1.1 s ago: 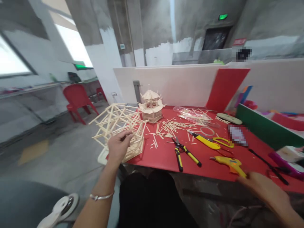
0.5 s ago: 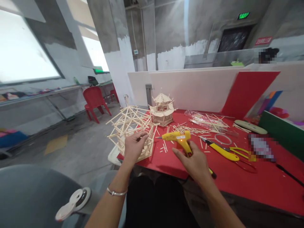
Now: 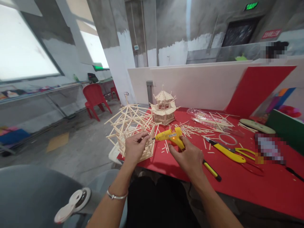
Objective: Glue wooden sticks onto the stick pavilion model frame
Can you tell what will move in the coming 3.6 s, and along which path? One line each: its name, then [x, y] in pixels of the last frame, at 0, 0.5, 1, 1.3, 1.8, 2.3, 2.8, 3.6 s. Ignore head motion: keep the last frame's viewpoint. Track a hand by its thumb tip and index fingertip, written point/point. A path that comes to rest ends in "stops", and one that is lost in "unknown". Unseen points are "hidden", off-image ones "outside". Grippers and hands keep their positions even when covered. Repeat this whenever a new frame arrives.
short wooden stick: [151, 139] [151, 138] [151, 138] [151, 138] [151, 138] [151, 139] [152, 138] [153, 134]
left hand: [149, 136]/[149, 134] [149, 136]/[149, 135] [148, 137]/[150, 134] [148, 137]/[149, 134] [148, 137]/[149, 134] [148, 138]/[150, 134] [148, 139]/[153, 135] [148, 141]/[155, 138]

